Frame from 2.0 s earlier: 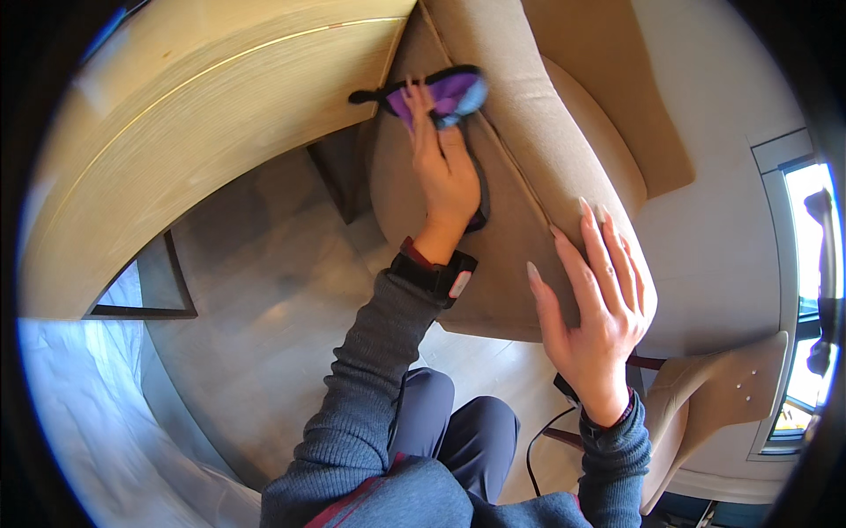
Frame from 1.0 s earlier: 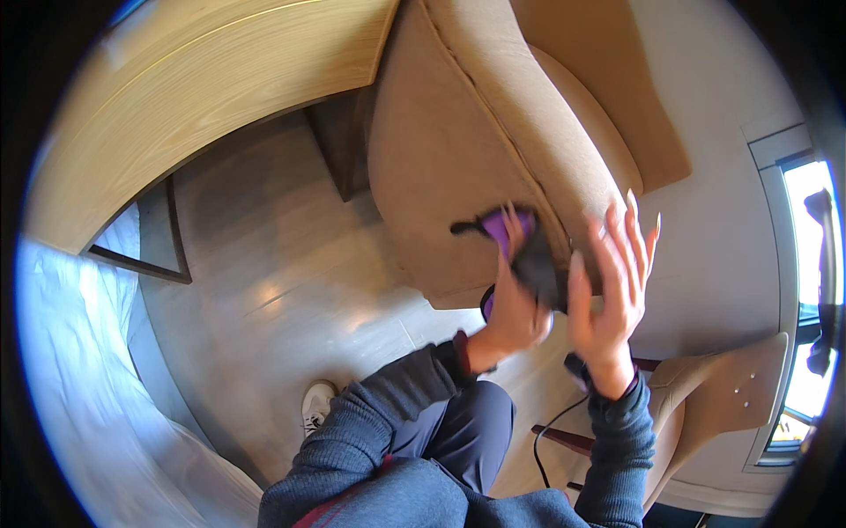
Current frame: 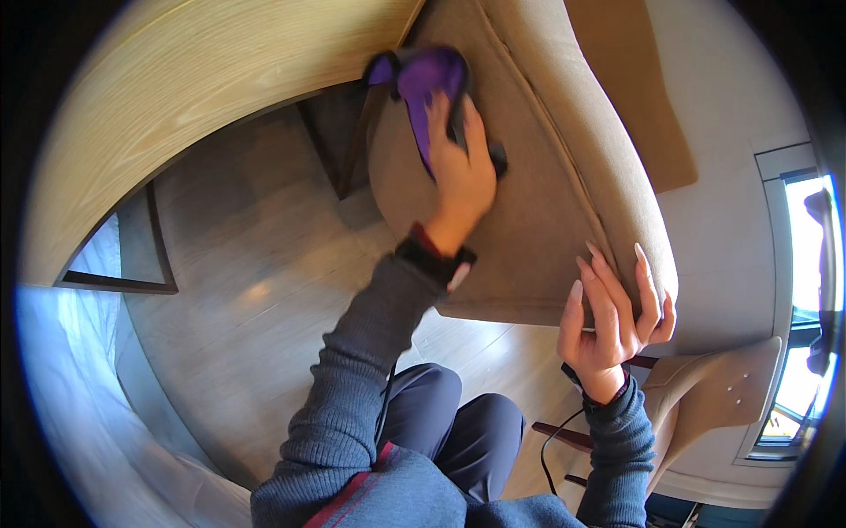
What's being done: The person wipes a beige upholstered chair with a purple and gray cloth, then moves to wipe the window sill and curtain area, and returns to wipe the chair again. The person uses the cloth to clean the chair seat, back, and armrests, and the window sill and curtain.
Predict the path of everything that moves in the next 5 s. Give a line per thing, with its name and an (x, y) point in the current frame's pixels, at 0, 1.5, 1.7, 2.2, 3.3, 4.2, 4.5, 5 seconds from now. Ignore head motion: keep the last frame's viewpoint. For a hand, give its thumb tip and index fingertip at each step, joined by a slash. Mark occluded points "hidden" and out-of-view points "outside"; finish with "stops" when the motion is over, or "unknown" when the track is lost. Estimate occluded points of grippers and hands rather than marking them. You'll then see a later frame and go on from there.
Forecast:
purple and gray cloth: (434, 95) (457, 213) (419, 149) (467, 252) (401, 209) (411, 250) (380, 202) (404, 247)
left hand: (481, 129)/(460, 111) (506, 240)/(479, 203) (463, 140)/(414, 113) (504, 257)/(473, 217) (437, 238)/(419, 215) (439, 264)/(425, 239) (395, 219)/(385, 204) (437, 268)/(417, 239)
right hand: (581, 289)/(585, 270) (515, 298)/(515, 283) (511, 304)/(514, 290) (504, 297)/(509, 288) (495, 299)/(498, 293) (488, 303)/(500, 299) (479, 299)/(499, 296) (521, 323)/(528, 312)

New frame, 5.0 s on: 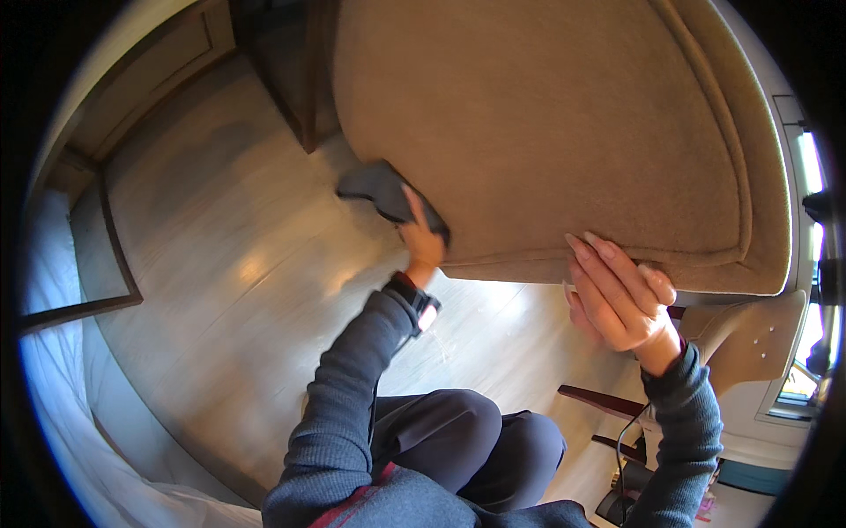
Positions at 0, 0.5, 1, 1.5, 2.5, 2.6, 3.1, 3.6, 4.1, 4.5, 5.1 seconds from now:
purple and gray cloth: (391, 198) (489, 228) (530, 268) (634, 226) (486, 364) (641, 409) hidden hidden hidden hidden hidden
left hand: (435, 219)/(406, 186) (536, 278)/(541, 245) (549, 286)/(570, 264) (596, 284)/(629, 270) (483, 362)/(469, 352) (658, 380)/(643, 370) unknown
right hand: (567, 285)/(574, 269) (570, 321)/(588, 295) (692, 317)/(713, 304) (703, 307)/(728, 300) (712, 384)/(714, 364) (747, 414)/(761, 363) unknown

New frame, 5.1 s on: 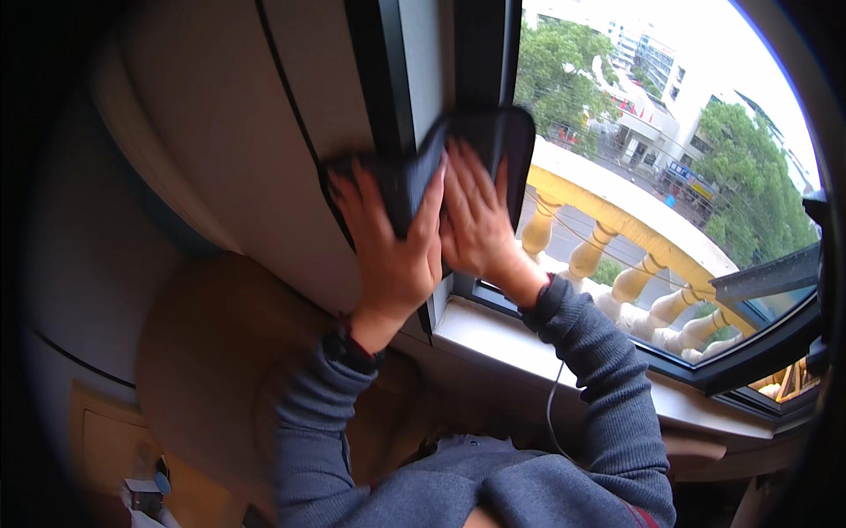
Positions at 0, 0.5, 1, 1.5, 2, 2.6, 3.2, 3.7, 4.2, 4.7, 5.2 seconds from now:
purple and gray cloth: (430, 178) (471, 246) (519, 83) (527, 111) (486, 291) (636, 130) (618, 82) (684, 245) (689, 329) (765, 280) (811, 300)
left hand: (431, 224)/(442, 180) (468, 299)/(446, 271) (559, 133)/(491, 63) (546, 152)/(492, 78) (503, 328)/(469, 292) (615, 146)/(581, 76) (629, 99)/(550, 15) (676, 301)/(669, 213) (679, 363)/(700, 309) (748, 353)/(767, 284) (786, 373)/(808, 286)
right hand: (441, 218)/(440, 161) (471, 279)/(465, 230) (508, 164)/(500, 99) (524, 188)/(519, 133) (500, 311)/(485, 282) (628, 177)/(642, 121) (607, 154)/(607, 91) (676, 264)/(693, 228) (674, 336)/(700, 307) (742, 297)/(775, 278) unknown

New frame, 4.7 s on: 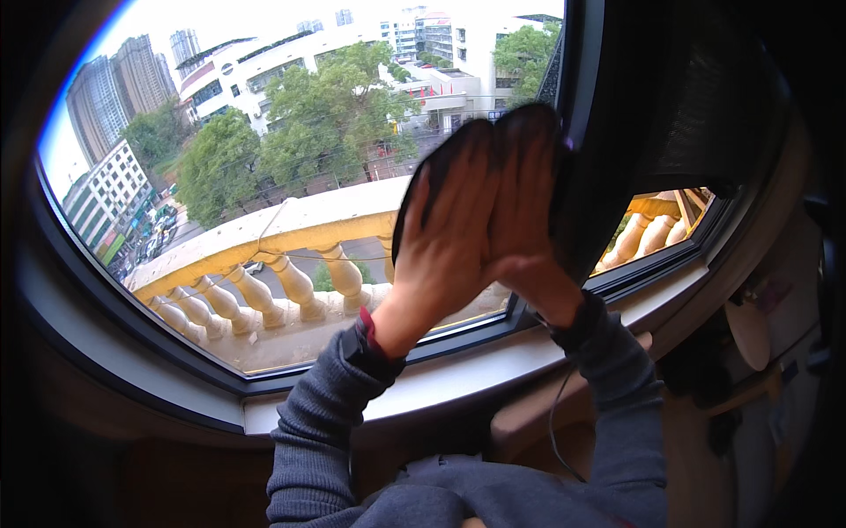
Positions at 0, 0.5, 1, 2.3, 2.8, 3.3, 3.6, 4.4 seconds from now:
purple and gray cloth: (482, 178) (562, 134) (518, 306) (463, 319) (326, 313) (221, 295) (294, 369) (257, 378)
left hand: (526, 269)/(483, 181) (596, 253)/(541, 123) (535, 360)/(522, 287) (454, 370)/(451, 310) (340, 361)/(300, 310) (254, 352)/(197, 331) (305, 410)/(290, 392) (259, 423)/(259, 421)
right hand: (469, 221)/(500, 161) (561, 165)/(606, 101) (507, 322)/(532, 281) (476, 332)/(467, 300) (358, 326)/(319, 306) (247, 336)/(204, 305) (304, 375)/(271, 365) (269, 397)/(241, 386)

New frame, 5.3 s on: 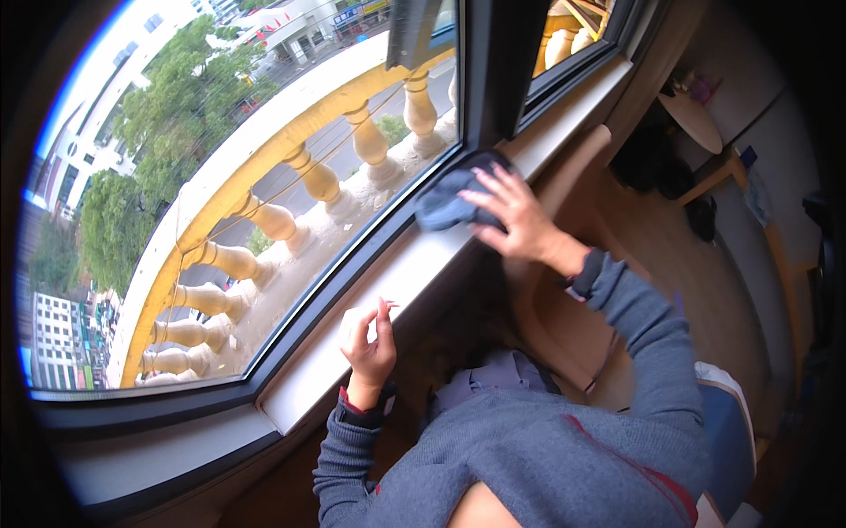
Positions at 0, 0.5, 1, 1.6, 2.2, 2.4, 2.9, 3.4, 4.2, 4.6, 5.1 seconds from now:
purple and gray cloth: (460, 193) (515, 157) (489, 199) (362, 319) (345, 341) (406, 278) (549, 212) (535, 216) (610, 263) (675, 305) (642, 148)
beige high-back chair with buttons: (562, 304) (562, 304) (562, 304) (562, 304) (562, 304) (562, 304) (562, 304) (582, 257) (653, 307) (692, 343) (719, 323)
left hand: (386, 307)/(386, 303) (445, 275)/(446, 268) (469, 262)/(467, 252) (369, 361)/(360, 361) (339, 404)/(336, 402) (376, 376)/(375, 375) (511, 263)/(488, 236) (529, 258)/(497, 215) (611, 308)/(589, 269) (680, 348)/(666, 310) (630, 167)/(609, 135)
right hand: (476, 227)/(467, 194) (500, 182)/(509, 157) (509, 229)/(487, 190) (367, 355)/(341, 342) (351, 380)/(317, 364) (408, 308)/(389, 286) (547, 221)/(549, 205) (518, 207)/(524, 201) (599, 259)/(601, 251) (672, 298)/(674, 293) (637, 198)/(643, 165)

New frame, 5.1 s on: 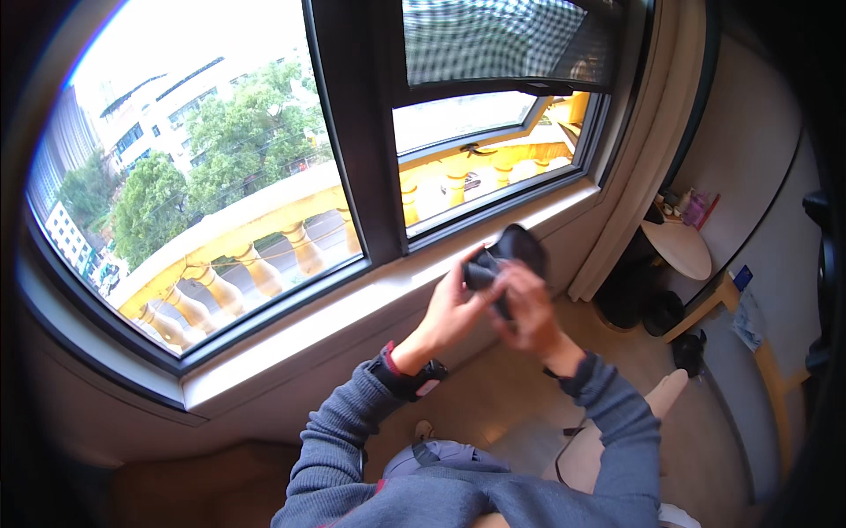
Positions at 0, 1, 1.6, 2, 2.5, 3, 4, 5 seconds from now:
purple and gray cloth: (509, 264) (388, 227) (377, 186) (357, 94) (356, 83) (353, 173) (440, 252) (445, 239)
left hand: (488, 283)/(480, 254) (363, 236)/(347, 208) (323, 201)/(318, 179) (372, 127)/(349, 93) (382, 126)/(360, 80) (381, 209)/(360, 169) (474, 292)/(434, 260) (444, 273)/(429, 254)
right hand: (497, 314)/(500, 280) (418, 189)/(422, 182) (406, 161)/(414, 134) (363, 120)/(357, 84) (368, 116)/(362, 72) (381, 200)/(391, 148) (469, 243)/(445, 219) (422, 256)/(418, 242)

